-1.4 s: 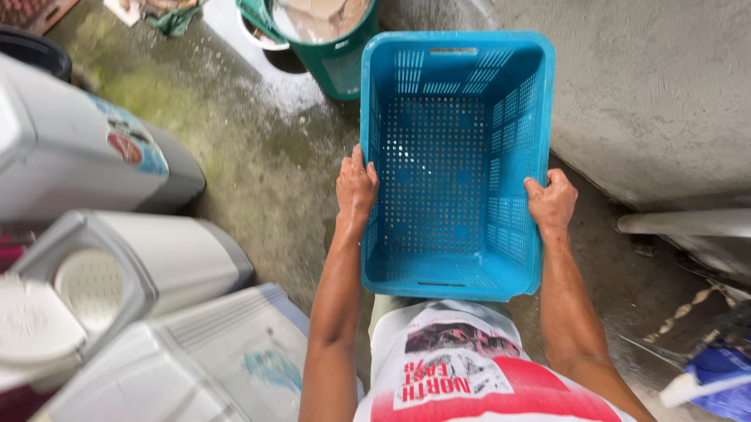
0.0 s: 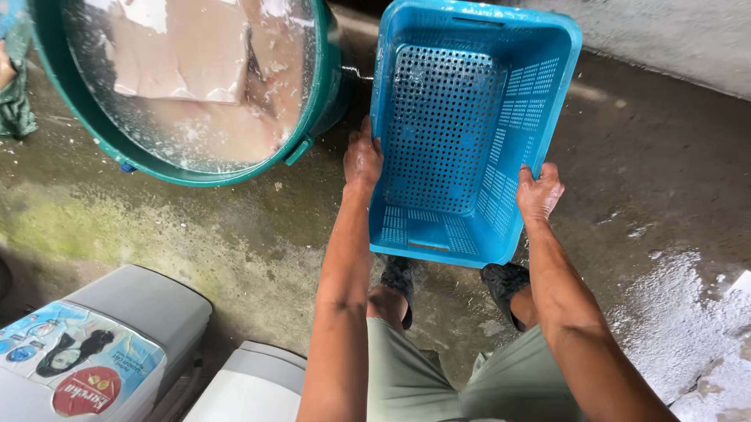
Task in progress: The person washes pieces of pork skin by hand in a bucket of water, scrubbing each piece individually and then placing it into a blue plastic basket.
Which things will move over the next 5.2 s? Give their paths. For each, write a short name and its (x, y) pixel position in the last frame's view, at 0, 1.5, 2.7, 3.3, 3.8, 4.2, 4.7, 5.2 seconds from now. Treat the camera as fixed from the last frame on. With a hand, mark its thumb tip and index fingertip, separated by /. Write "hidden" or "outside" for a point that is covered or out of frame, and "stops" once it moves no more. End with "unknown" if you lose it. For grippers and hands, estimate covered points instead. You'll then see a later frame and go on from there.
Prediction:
blue plastic basket: (465, 135) (442, 24) stops
bunch of pork skin pieces: (182, 49) (182, 49) outside outside (281, 8) (303, 35) outside (270, 17)
left hand: (376, 140)/(365, 116) (162, 191)/(110, 145) (285, 36)/outside outside/(293, 1) (269, 28)/(283, 21) (288, 52)/(302, 54) outside (264, 10)/(284, 26)
right hand: (526, 167)/(534, 176) (209, 164)/(215, 96) (302, 16)/(315, 9) outside outside (397, 39)/(425, 22) (259, 5)/outside (338, 45)/(344, 44)

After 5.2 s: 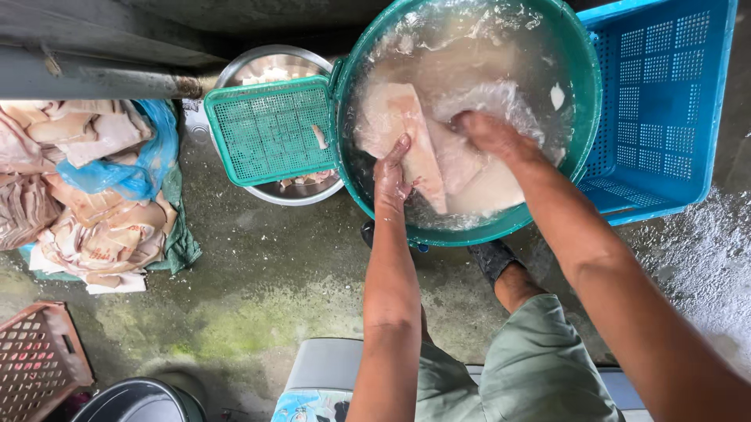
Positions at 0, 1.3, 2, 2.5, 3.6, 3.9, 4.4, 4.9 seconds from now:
bunch of pork skin pieces: (405, 138) (419, 138) (426, 148) (417, 136) (423, 140) (415, 125) (414, 129) (410, 139)
left hand: (406, 139)/(412, 136) (401, 140)/(416, 134) (408, 142)/(414, 142) (414, 148)/(422, 146) (386, 141)/(404, 145) (412, 149)/(407, 134) (404, 140)/(404, 122) (407, 148)/(395, 133)
right hand: (455, 126)/(450, 119) (444, 151)/(449, 149) (433, 131)/(421, 101) (481, 83)/(505, 48) (414, 141)/(415, 135) (433, 135)/(426, 115) (451, 111)/(431, 95) (445, 109)/(415, 128)

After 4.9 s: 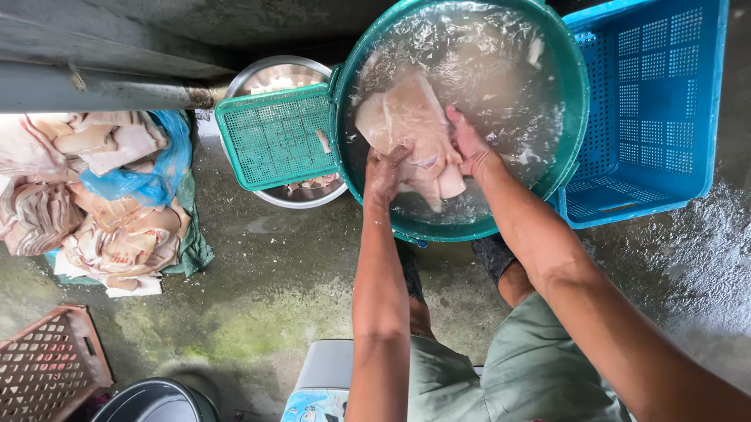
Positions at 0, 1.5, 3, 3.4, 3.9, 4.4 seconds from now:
bunch of pork skin pieces: (413, 135) (422, 114) (426, 141) (418, 104) (552, 126) (588, 178)
left hand: (410, 144)/(399, 130) (394, 136)/(399, 136) (411, 146)/(400, 143) (403, 149)/(387, 123) (470, 205)/(453, 163) (500, 230)/(490, 194)
right hand: (446, 107)/(418, 126) (404, 154)/(394, 114) (459, 157)/(462, 153) (480, 154)/(477, 136) (645, 208)/(645, 185) (681, 249)/(703, 224)

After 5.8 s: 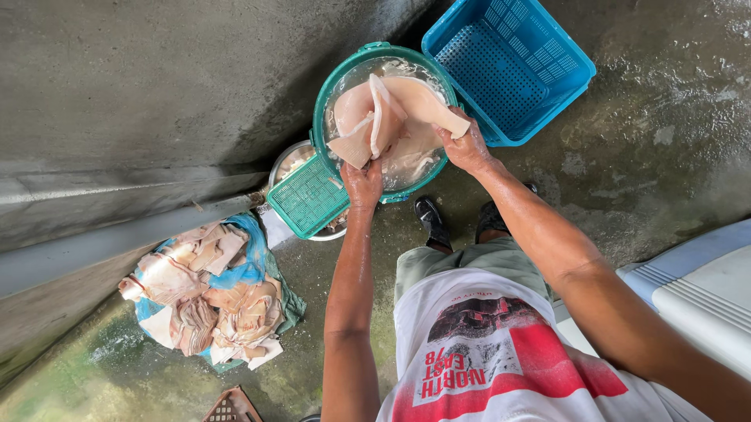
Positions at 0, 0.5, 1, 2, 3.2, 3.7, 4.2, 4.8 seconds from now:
bunch of pork skin pieces: (390, 117) (435, 102) (511, 77) (453, 95) (415, 66) stops
left hand: (377, 154)/(370, 143) (421, 138)/(412, 128) (502, 110)/(490, 103) (455, 107)/(432, 114) (380, 159)/(361, 150) (384, 154)/(366, 156) (374, 162)/(376, 158) (376, 166)/(382, 161)
right hand: (435, 125)/(434, 115) (482, 106)/(483, 95) (555, 68)/(552, 58) (472, 85)/(472, 74) (383, 157)/(376, 136) (380, 153)/(376, 145) (397, 130)/(394, 96) (394, 145)/(408, 135)

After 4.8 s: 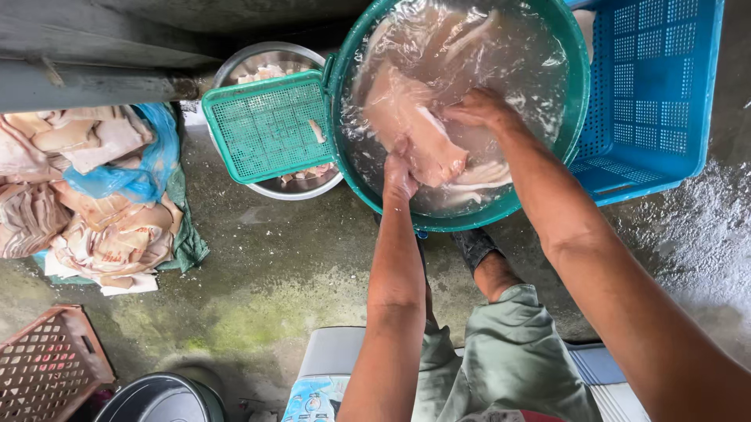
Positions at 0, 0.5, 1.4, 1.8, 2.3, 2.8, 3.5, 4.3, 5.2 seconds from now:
bunch of pork skin pieces: (413, 127) (422, 120) (412, 124) (426, 133) (423, 126) (422, 129) (427, 128) (419, 125) (437, 151)
left hand: (406, 139)/(416, 133) (417, 137)/(419, 128) (413, 136)/(419, 134) (421, 146)/(417, 140) (416, 138)/(416, 130) (367, 140)/(400, 123) (420, 139)/(418, 135) (389, 137)/(413, 127) (401, 138)/(410, 141)
right hand: (443, 116)/(465, 109) (503, 91)/(503, 66) (407, 144)/(401, 111) (473, 61)/(491, 17) (479, 93)/(481, 76) (459, 152)/(463, 135) (468, 53)/(471, 35) (440, 112)/(459, 79) (425, 147)/(431, 128)

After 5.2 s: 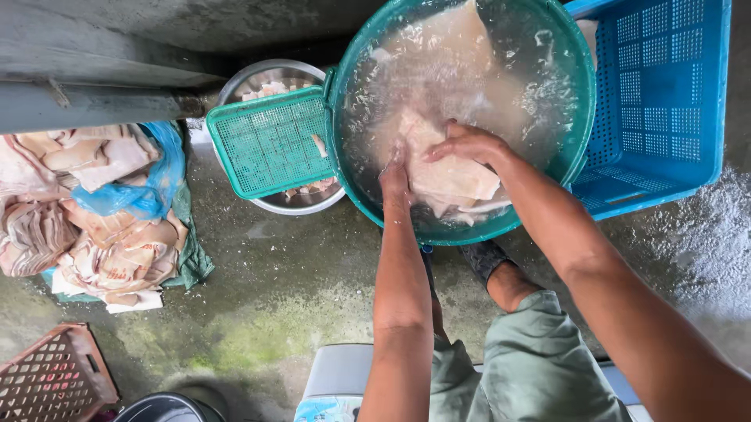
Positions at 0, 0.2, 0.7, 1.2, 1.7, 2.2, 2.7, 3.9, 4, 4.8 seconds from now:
bunch of pork skin pieces: (440, 162) (426, 155) (472, 116) (541, 145) (522, 157) (531, 161) (635, 176) (606, 101) (589, 100) (586, 83)
left hand: (404, 150)/(413, 152) (418, 158)/(411, 151) (449, 174)/(449, 140) (470, 186)/(468, 148) (463, 191)/(460, 157) (478, 195)/(471, 160) (579, 205)/(582, 171) (587, 113)/(573, 101) (577, 110)/(564, 96) (571, 117)/(573, 80)
right hand: (428, 157)/(434, 139) (431, 152)/(426, 141) (472, 158)/(475, 135) (526, 171)/(528, 156) (508, 175)/(516, 157) (517, 181)/(538, 156) (608, 194)/(622, 175) (617, 129)/(620, 114) (601, 127)/(607, 119) (587, 119)/(601, 97)

